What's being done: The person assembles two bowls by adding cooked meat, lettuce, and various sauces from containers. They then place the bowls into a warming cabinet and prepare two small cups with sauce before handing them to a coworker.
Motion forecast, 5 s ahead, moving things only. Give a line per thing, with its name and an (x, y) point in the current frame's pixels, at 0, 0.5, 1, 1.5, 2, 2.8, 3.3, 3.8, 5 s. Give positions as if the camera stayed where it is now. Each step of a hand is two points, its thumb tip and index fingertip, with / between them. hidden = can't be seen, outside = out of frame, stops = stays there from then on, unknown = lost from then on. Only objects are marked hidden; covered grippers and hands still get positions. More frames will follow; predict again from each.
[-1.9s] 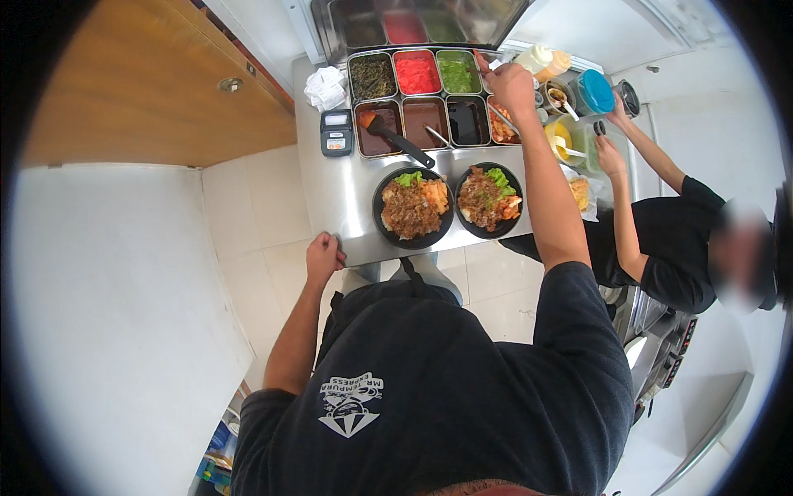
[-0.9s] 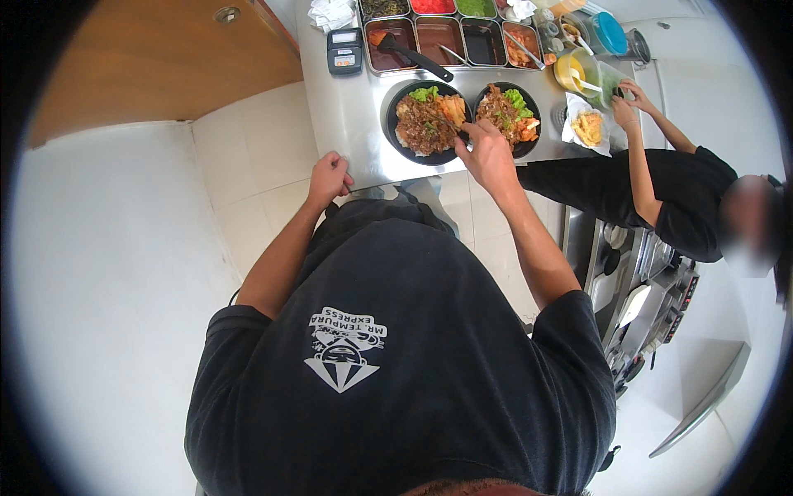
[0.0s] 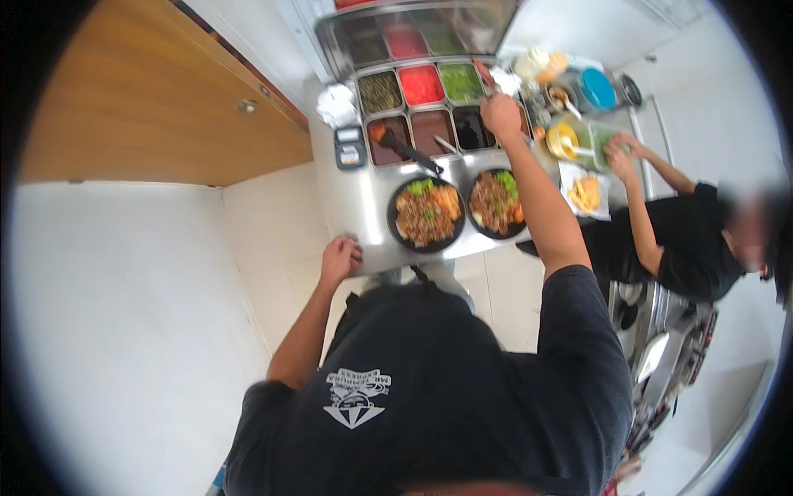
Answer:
black bowl of meat and lettuce: (498, 203) (498, 203) (498, 203) (498, 204) (526, 202) outside outside outside outside
black bowl of meat and lettuce: (426, 215) (426, 215) (426, 215) (426, 215) (426, 215) (426, 215) (426, 215) (424, 216) (379, 2)
left hand: (351, 236)/(354, 244) (331, 40)/(313, 21) (338, 41)/(317, 11) (391, 35)/outside (456, 29)/outside (384, 255)/(384, 254) (411, 261)/(410, 258) (402, 249)/(408, 248) (366, 18)/(372, 21)
right hand: (482, 100)/(493, 105) (527, 133)/(525, 122) (517, 230)/(511, 227) (509, 231)/(503, 230) (541, 230)/(535, 234) (409, 20)/(404, 28) (426, 8)/(420, 17) (404, 8)/(397, 6) (563, 250)/(548, 235)

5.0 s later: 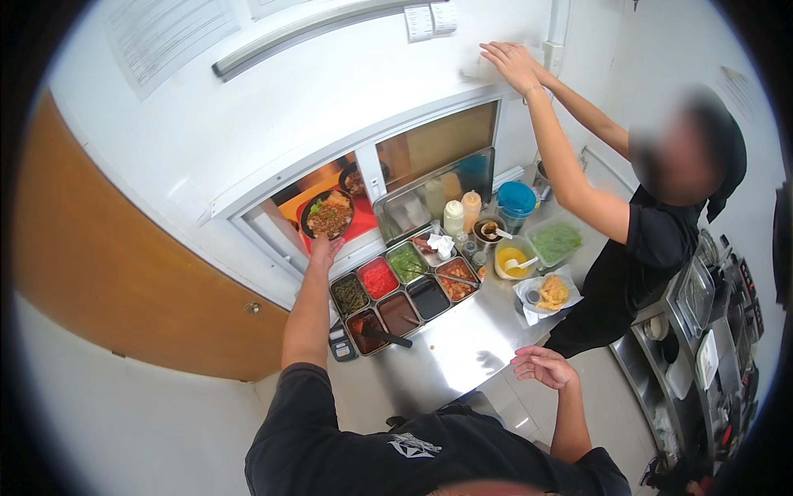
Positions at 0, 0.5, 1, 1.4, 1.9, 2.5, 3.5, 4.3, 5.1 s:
white-framed sliding window pane: (436, 151) (436, 151) (436, 151) (436, 151) (436, 151) (436, 151) (399, 156) (333, 189) (339, 179)
left hand: (323, 231)/(329, 231) (327, 230)/(331, 229) (364, 251)/(367, 260) (403, 272)/(403, 273) outside (401, 296)/(394, 282) (332, 216)/(330, 215) (274, 246)/(271, 248) (303, 252)/(287, 248)
right hand: (534, 357)/(518, 352) (537, 353)/(523, 349) (500, 349)/(501, 362) (467, 388)/(465, 391) (491, 436)/(490, 441) (499, 384)/(495, 390) (554, 344)/(554, 349) (588, 321)/(587, 327) (564, 332)/(563, 338)

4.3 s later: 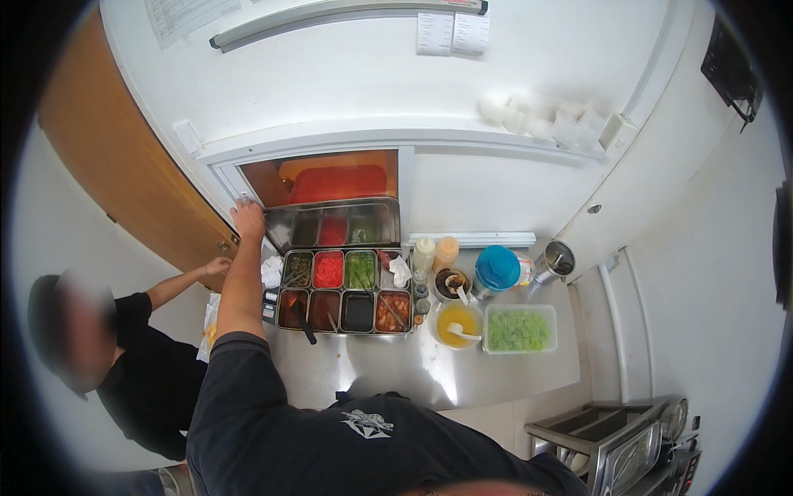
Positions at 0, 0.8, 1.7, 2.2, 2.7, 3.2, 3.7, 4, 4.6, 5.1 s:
left hand: (256, 210)/(255, 210) (273, 229)/(262, 219) (283, 357)/(267, 335) (217, 383)/(204, 367) (416, 469)/(427, 454) outside outside outside outside outside/(524, 492)
right hand: (510, 428)/(507, 432) (481, 423)/(479, 427) (434, 454)/(437, 452) (434, 467)/(437, 465) outside outside outside outside unknown

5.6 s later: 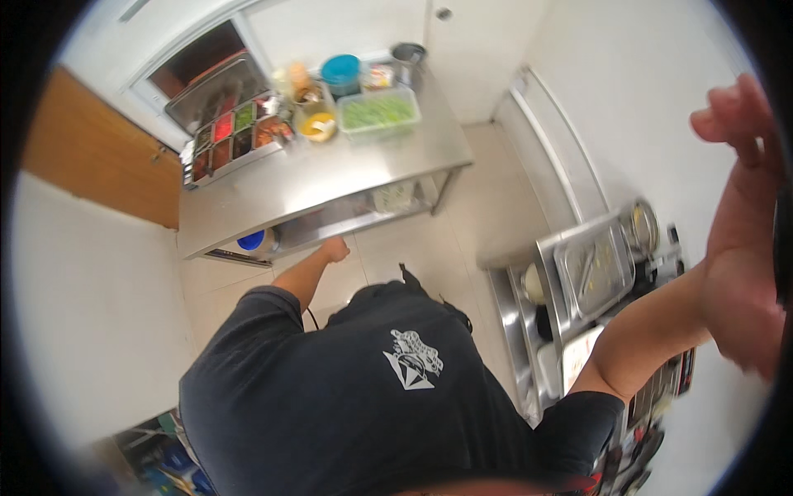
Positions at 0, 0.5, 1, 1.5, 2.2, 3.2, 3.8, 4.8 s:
small clear plastic sauce cup: hidden hidden hidden hidden hidden (331, 41) (307, 180) (270, 206)
small clear plastic sauce cup: hidden hidden hidden hidden hidden (344, 30) (323, 150) (278, 178)
left hand: (348, 253)/(341, 256) (318, 80)/(317, 73) outside outside outside (331, 40)/(329, 36) (300, 176)/(312, 177) (267, 209)/(264, 214)

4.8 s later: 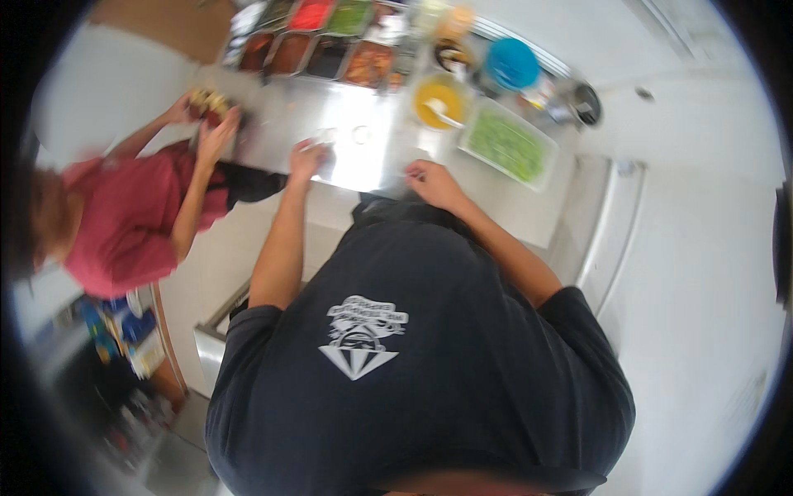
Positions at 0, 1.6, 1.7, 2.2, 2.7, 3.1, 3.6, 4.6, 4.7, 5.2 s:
small clear plastic sauce cup: (325, 139) (316, 161) (319, 160) (324, 145) (326, 131) (323, 127) (326, 130) (326, 126) (330, 129) (325, 105)
white plastic scoop: hidden (570, 108) (577, 107) (603, 104) (601, 112) (603, 106) (583, 122) (347, 55) (347, 59) (349, 51)
left hand: (321, 144)/(314, 142) (313, 171)/(311, 174) (317, 167)/(315, 170) (320, 153)/(320, 155) (317, 141)/(318, 142) (312, 137)/(315, 137) (315, 142)/(316, 147) (320, 135)/(322, 140) (322, 136)/(325, 140) (319, 116)/(323, 119)
right hand: (409, 178)/(410, 170) (589, 105)/(590, 106) (597, 111)/(598, 112) (607, 122)/(608, 121) (609, 121)/(613, 124) (609, 127)/(608, 131) (613, 133)/(618, 134) (354, 62)/(361, 60) stops

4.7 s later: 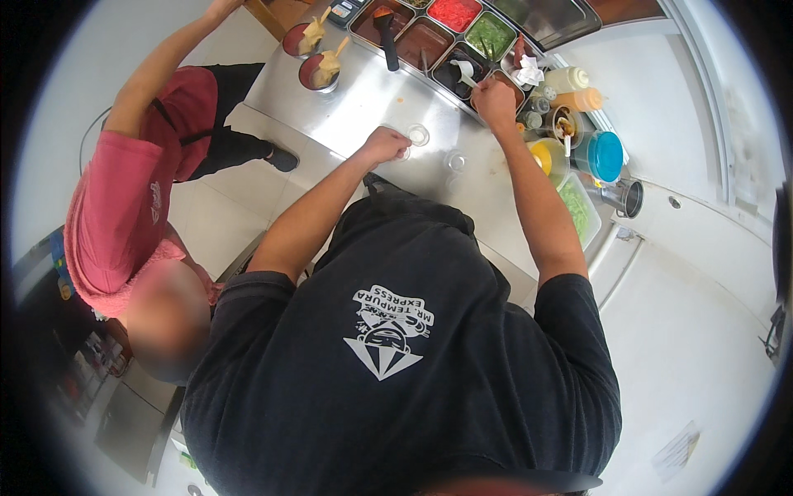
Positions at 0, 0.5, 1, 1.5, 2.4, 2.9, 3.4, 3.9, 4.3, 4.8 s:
small clear plastic sauce cup: (419, 135) (428, 114) (431, 97) (454, 74) (432, 96) (408, 111) (400, 115) stops
left hand: (409, 140)/(408, 145) (421, 122)/(420, 124) (426, 104)/(424, 108) (449, 80)/(445, 85) (427, 103)/(426, 107) (402, 120)/(399, 122) (439, 165)/(424, 161) (460, 179)/(454, 181) (466, 177)/(449, 182) (470, 178)/(459, 175)
right hand: (476, 86)/(480, 86) (481, 86)/(484, 86) (485, 94)/(480, 95) (499, 95)/(498, 93) (479, 88)/(484, 86) (477, 95)/(476, 94) (471, 96)/(473, 94) (482, 96)/(481, 97) (478, 86)/(483, 84) (476, 95)/(471, 96)

